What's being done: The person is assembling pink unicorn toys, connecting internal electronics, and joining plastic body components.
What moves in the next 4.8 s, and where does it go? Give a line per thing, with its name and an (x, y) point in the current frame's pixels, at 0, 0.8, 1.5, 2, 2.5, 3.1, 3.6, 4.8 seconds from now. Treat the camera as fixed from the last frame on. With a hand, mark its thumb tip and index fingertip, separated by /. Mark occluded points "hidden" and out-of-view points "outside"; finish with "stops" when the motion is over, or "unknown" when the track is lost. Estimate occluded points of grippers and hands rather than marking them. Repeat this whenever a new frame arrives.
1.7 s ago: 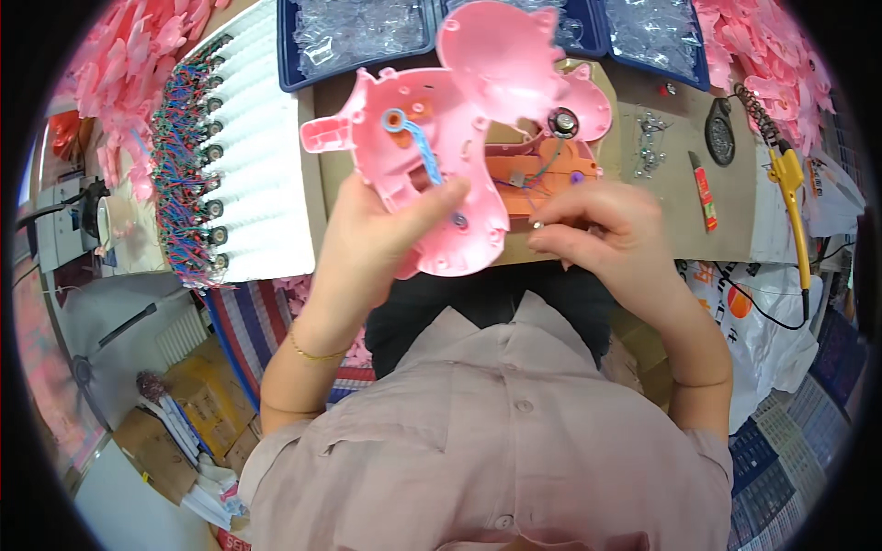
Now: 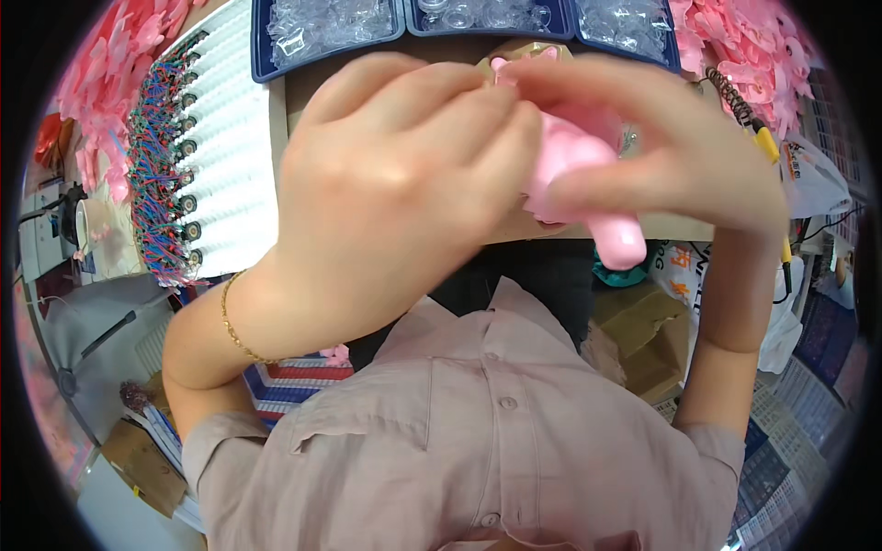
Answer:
pink unicorn toy body: (572, 165) (367, 179) (351, 181) (315, 190) (559, 122) (574, 110) (539, 84) (467, 45)
left hand: (460, 168)/(510, 124) (499, 233)/(524, 182) (422, 231)/(420, 196) (426, 205)/(416, 158) (499, 209)/(547, 121) (497, 192)/(528, 121) (519, 195)/(519, 127) (531, 184)/(536, 138)
right hand: (564, 152)/(530, 77) (545, 156)/(526, 123) (544, 199)/(474, 118) (546, 188)/(473, 117) (593, 209)/(577, 217) (581, 192)/(584, 161) (546, 12)/(539, 18) (512, 54)/(517, 56)

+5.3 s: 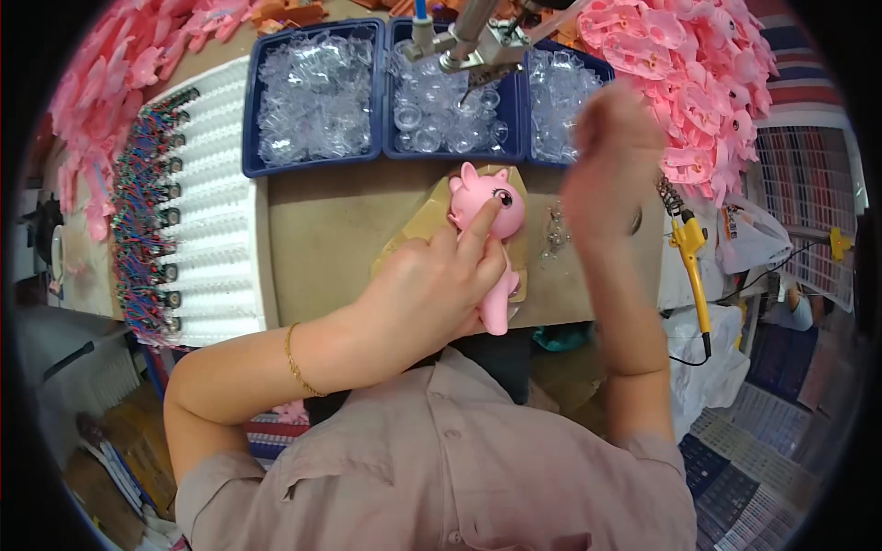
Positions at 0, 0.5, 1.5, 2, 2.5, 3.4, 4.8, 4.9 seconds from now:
pink unicorn toy body: (489, 234) (494, 233) (493, 251) (493, 257) (482, 265) (454, 266) stops
hanging black power screwdriver: (482, 30) (626, 75) (729, 152) (681, 200) (745, 313) (727, 171) (686, 121) (636, 111)
left hand: (486, 285)/(476, 247) (504, 272)/(492, 205) (474, 257)/(489, 200) (468, 251)/(485, 207) (466, 238)/(489, 200) (362, 84)/(361, 68) (404, 347)/(407, 335) (413, 348)/(411, 339)

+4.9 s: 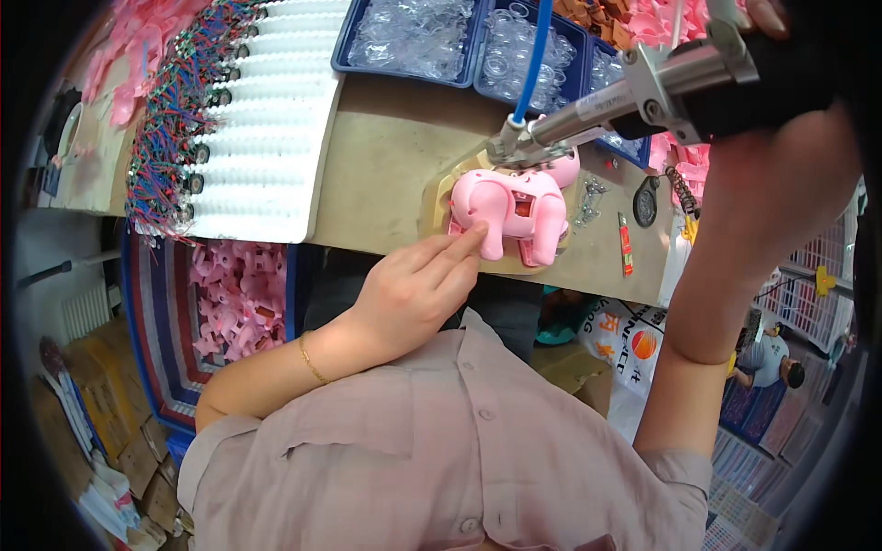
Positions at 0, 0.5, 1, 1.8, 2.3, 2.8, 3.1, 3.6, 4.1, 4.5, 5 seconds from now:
pink unicorn toy body: (513, 204) (513, 204) (513, 204) (513, 204) (513, 204) (531, 186) (529, 174) (484, 193) (456, 179) (455, 211) (323, 181)
hanging black power screwdriver: (710, 85) (651, 102) (717, 144) (799, 67) hidden hidden hidden hidden hidden hidden hidden
left hand: (460, 276)/(464, 263) (463, 292)/(455, 297) (463, 303)/(458, 313) (472, 221)/(478, 210) (511, 288)/(546, 197) (487, 233)/(513, 188) (484, 237)/(510, 189) (466, 234)/(470, 164) (384, 170)/(453, 184) (451, 237)/(457, 220) (376, 177)/(355, 136)

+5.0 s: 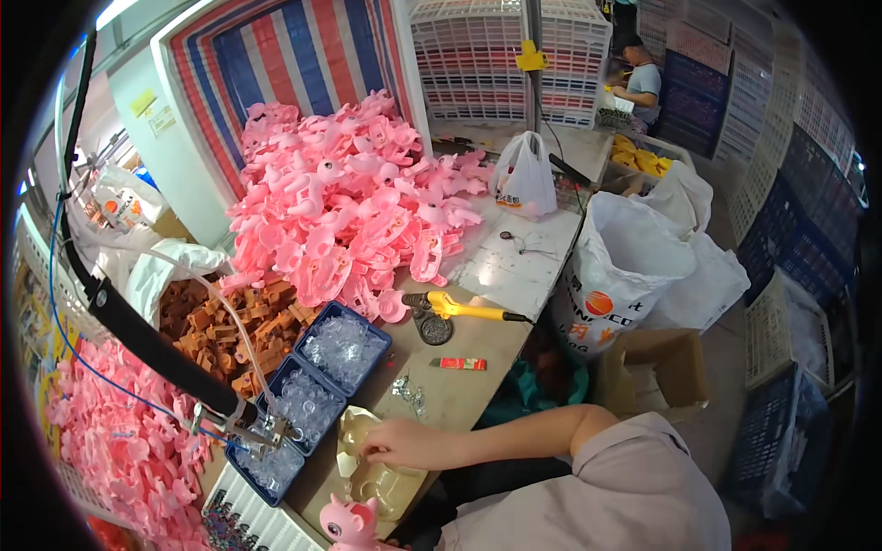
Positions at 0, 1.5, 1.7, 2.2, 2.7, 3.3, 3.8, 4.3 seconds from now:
pink unicorn toy body: (351, 530) (373, 518) (373, 522) (362, 519) outside hidden hidden hidden
left hand: (364, 503)/(334, 499) (386, 533)/(374, 513) (398, 529)/(370, 513) outside/(375, 512) outside outside (241, 396)/(235, 385) (268, 363)/(256, 348)
right hand: (367, 457)/(367, 449) (339, 460)/(339, 443) (317, 478)/(334, 490) (333, 506)/(300, 475) (376, 480)/(364, 467) (341, 386)/(351, 380) (307, 287)/(308, 287) (303, 268)/(302, 259)

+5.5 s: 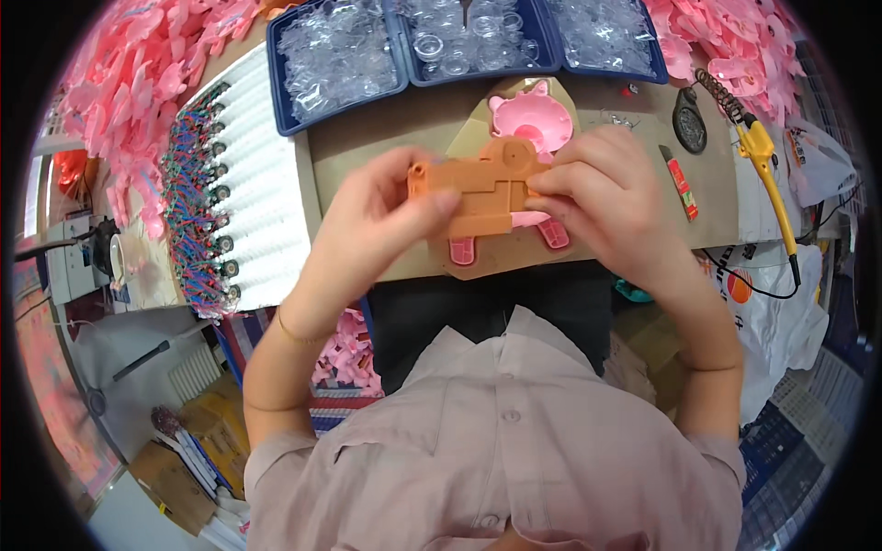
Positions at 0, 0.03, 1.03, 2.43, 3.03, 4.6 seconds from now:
orange motor gearbox: (475, 190) (479, 190) (523, 233) (530, 171) stops
wire harness with small speaker: hidden hidden hidden (264, 191) (410, 175) (399, 207)
left hand: (463, 196)/(466, 185) (472, 207)/(469, 187) (497, 282)/(490, 222) (215, 208)/(228, 179) (433, 241)/(425, 221) (417, 226)/(402, 218)
right hand: (540, 214)/(542, 195) (541, 207)/(544, 190) (563, 247)/(561, 148) (439, 246)/(426, 135) (487, 175)/(488, 140) (467, 195)/(453, 173)

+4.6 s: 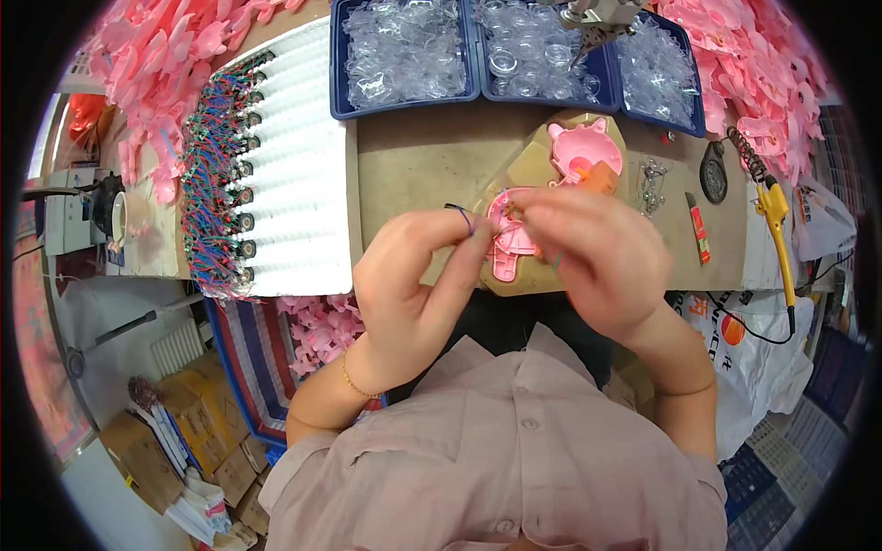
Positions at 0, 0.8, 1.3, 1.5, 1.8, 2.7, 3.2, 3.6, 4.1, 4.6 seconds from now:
wire harness with small speaker: (469, 223) (413, 226) (510, 188) (497, 215) (499, 218) (503, 221) (505, 219) (514, 211) stops
yellow soldering iron: (772, 205) (772, 205) (771, 196) (788, 231) (731, 320) (612, 341) (655, 341) (674, 323) hidden hidden
left hand: (479, 244)/(469, 234) (398, 215)/(408, 214) (530, 230)/(528, 213) (521, 264)/(518, 255) (529, 258)/(530, 251) (535, 257)/(531, 254) (531, 257)/(529, 251) (540, 251)/(540, 242) stops
right hand: (537, 223)/(534, 201) (575, 210)/(572, 189) (770, 212)/(788, 194) (786, 252)/(800, 231) (730, 357)/(758, 322) (632, 383)/(610, 326) (686, 377)/(644, 323) (669, 398)/(716, 329) unknown

